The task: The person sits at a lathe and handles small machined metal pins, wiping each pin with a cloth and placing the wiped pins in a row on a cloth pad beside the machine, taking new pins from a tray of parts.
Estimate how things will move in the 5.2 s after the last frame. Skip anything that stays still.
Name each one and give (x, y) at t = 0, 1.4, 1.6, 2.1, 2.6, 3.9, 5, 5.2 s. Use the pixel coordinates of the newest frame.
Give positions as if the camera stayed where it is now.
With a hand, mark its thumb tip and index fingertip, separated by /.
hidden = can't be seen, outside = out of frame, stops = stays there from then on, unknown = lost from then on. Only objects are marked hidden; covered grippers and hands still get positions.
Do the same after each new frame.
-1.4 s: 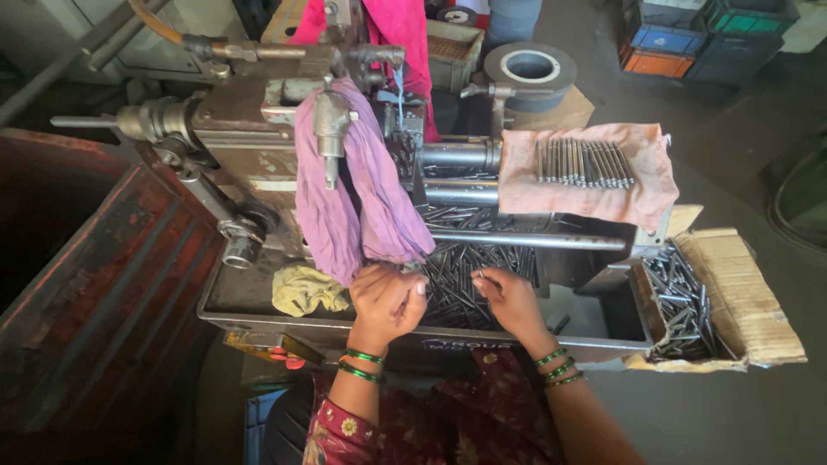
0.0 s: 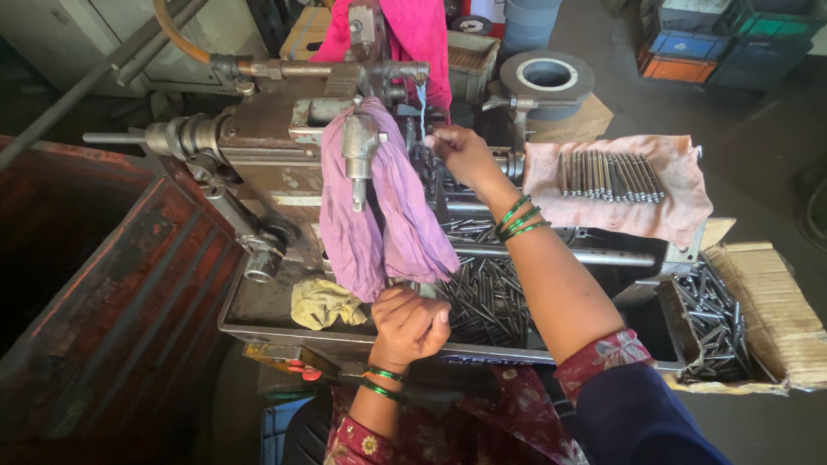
yellow wiping cloth: (324, 304) (324, 304) (324, 304) (324, 304) (324, 304) (324, 304) (392, 353) (503, 400)
left hand: (443, 304)/(442, 308) (444, 305)/(443, 309) (443, 305)/(442, 307) (442, 304)/(442, 305) (445, 309)/(444, 314) (451, 308)/(449, 312) (367, 367)/(357, 357) (464, 399)/(458, 384)
right hand: (428, 144)/(430, 145) (469, 140)/(459, 138) (456, 144)/(446, 140) (458, 138)/(429, 131) (509, 158)/(506, 136) (665, 162)/(676, 155) (725, 309)/(730, 288) (666, 393)/(669, 360)

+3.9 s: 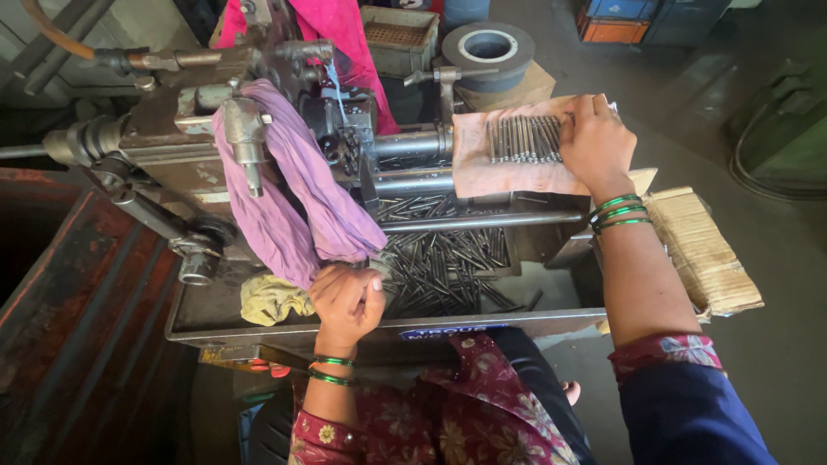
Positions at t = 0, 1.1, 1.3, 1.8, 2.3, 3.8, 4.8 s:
yellow wiping cloth: (274, 298) (336, 329) (437, 354) (636, 362) (721, 382) (592, 358) (594, 359)
left hand: (374, 275)/(374, 279) (314, 345)/(302, 338) (405, 359)/(398, 347) (587, 357)/(591, 367) (610, 339)/(614, 333) (577, 372)/(588, 349) (570, 364)/(589, 347)
right hand: (567, 118)/(575, 111) (620, 244)/(623, 226) (575, 324)/(576, 296) (685, 381)/(680, 370) (796, 372)/(801, 372) (634, 228)/(652, 226) (627, 232)/(629, 234)

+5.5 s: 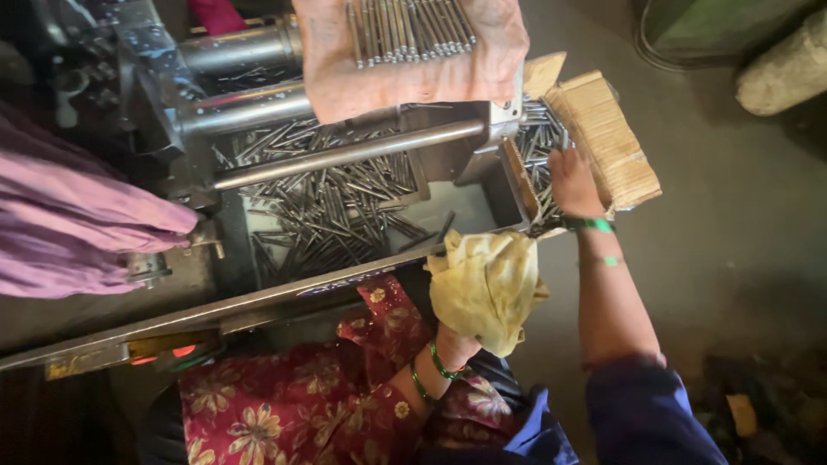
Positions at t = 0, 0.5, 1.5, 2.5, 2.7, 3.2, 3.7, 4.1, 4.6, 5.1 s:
yellow wiping cloth: (486, 287) (474, 298) (468, 297) (411, 309) (383, 311) (361, 326) (356, 324) (340, 324) (343, 327) (325, 333)
steel pin: hidden (489, 277) hidden (426, 298) (405, 313) (394, 80) hidden hidden hidden hidden
steel pin: hidden hidden hidden hidden hidden (367, 319) (372, 308) (361, 303) (341, 325) hidden
steel pin: hidden hidden hidden hidden hidden (361, 323) (359, 312) (348, 310) (364, 328) hidden
left hand: (492, 311)/(484, 275) (486, 315)/(481, 279) (475, 279)/(483, 269) (399, 307)/(414, 286) (380, 309)/(385, 288) (326, 306)/(351, 288) (310, 322)/(343, 297) (296, 336)/(332, 299) (328, 329)/(341, 300) (311, 316)/(325, 290)
right hand: (549, 156)/(549, 160) (496, 287)/(505, 259) (508, 342)/(498, 323) (445, 314)/(447, 297) (421, 318)/(420, 305) (413, 41)/(405, 47) (401, 94)/(394, 82) (354, 336)/(358, 316) (364, 343)/(360, 329) (335, 316)/(318, 314)

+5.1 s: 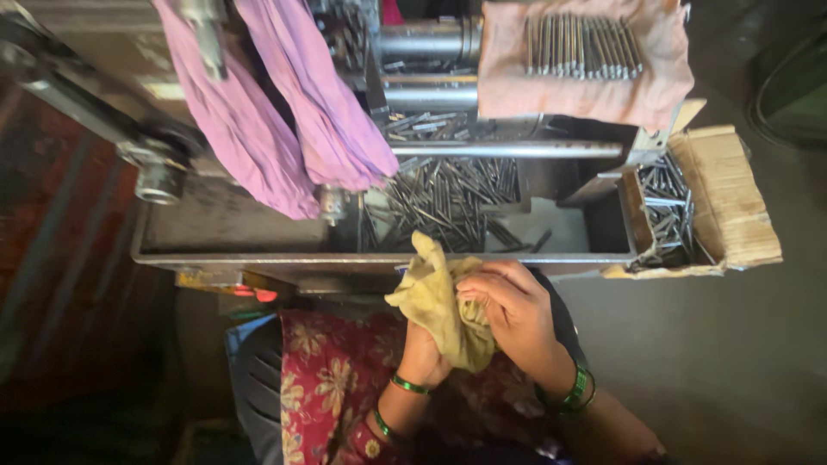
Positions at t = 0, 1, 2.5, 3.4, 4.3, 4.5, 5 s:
yellow wiping cloth: (443, 305) (319, 259) (317, 260) (316, 261) (517, 272) (529, 276) (532, 284)
steel pin: hidden hidden hidden hidden (546, 262) (563, 271) (573, 284)
left hand: (437, 285)/(450, 267) (283, 254)/(314, 227) (283, 258)/(326, 228) (277, 258)/(323, 226) (479, 269)/(511, 247) (495, 278)/(523, 255) (539, 290)/(540, 275)
right hand: (477, 286)/(468, 280) outside/(365, 8) outside outside (571, 299)/(581, 287) (579, 307)/(593, 296) (585, 320)/(602, 315)

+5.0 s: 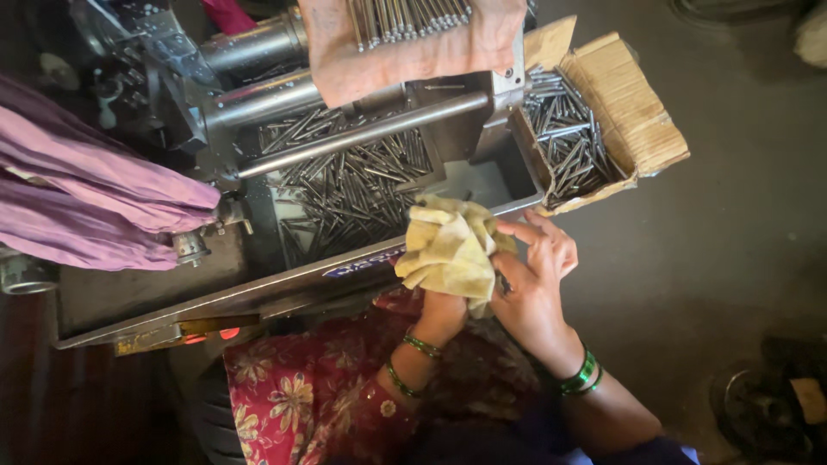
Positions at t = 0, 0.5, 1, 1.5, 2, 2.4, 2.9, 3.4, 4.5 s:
yellow wiping cloth: (451, 248) (415, 232) (499, 260) (483, 273) (531, 249) (526, 263) (532, 273) stops
left hand: (458, 252)/(458, 236) (422, 221)/(423, 211) (481, 243)/(514, 238) (482, 244)/(503, 243) (519, 249)/(541, 251) (527, 250)/(537, 243) (524, 260)/(532, 250) (517, 253)/(536, 248) (514, 255)/(534, 250)
right hand: (483, 274)/(491, 266) (494, 276)/(501, 271) (448, 39)/(454, 40) (456, 161)/(462, 133) (552, 282)/(535, 266) (606, 237)/(597, 227) (581, 160)/(573, 159) (563, 182)/(568, 176) (555, 122)/(550, 116)

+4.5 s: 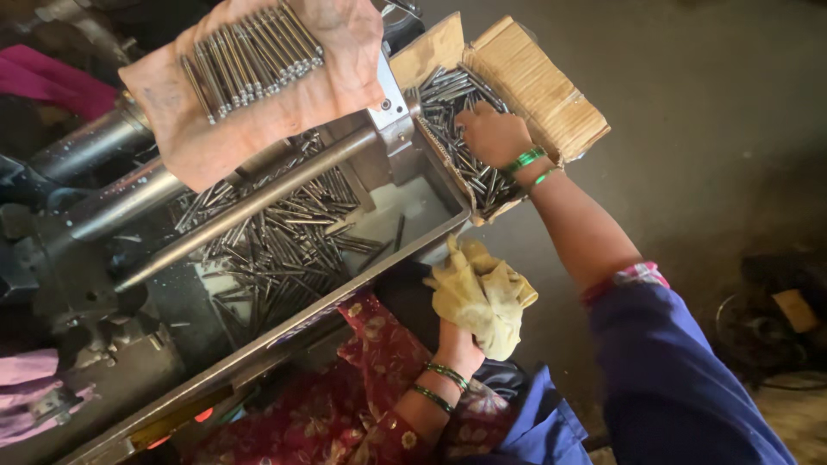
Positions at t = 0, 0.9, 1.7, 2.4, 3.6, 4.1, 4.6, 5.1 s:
yellow wiping cloth: (479, 294) (477, 295) (463, 303) (455, 293) (460, 301) (460, 302) (455, 300) (399, 304)
left hand: (458, 283)/(480, 270) (451, 280)/(476, 266) (450, 293)/(472, 268) (485, 296)/(485, 287) (439, 313)/(463, 284) (433, 309)/(468, 287) (452, 315)/(469, 287) (411, 318)/(412, 294)
right hand: (468, 131)/(461, 124) (483, 132)/(489, 126) (484, 289)/(477, 260) (491, 377)/(464, 330) (494, 341)/(496, 329) (482, 354)/(488, 339) (489, 351)/(496, 329) (450, 347)/(446, 330)

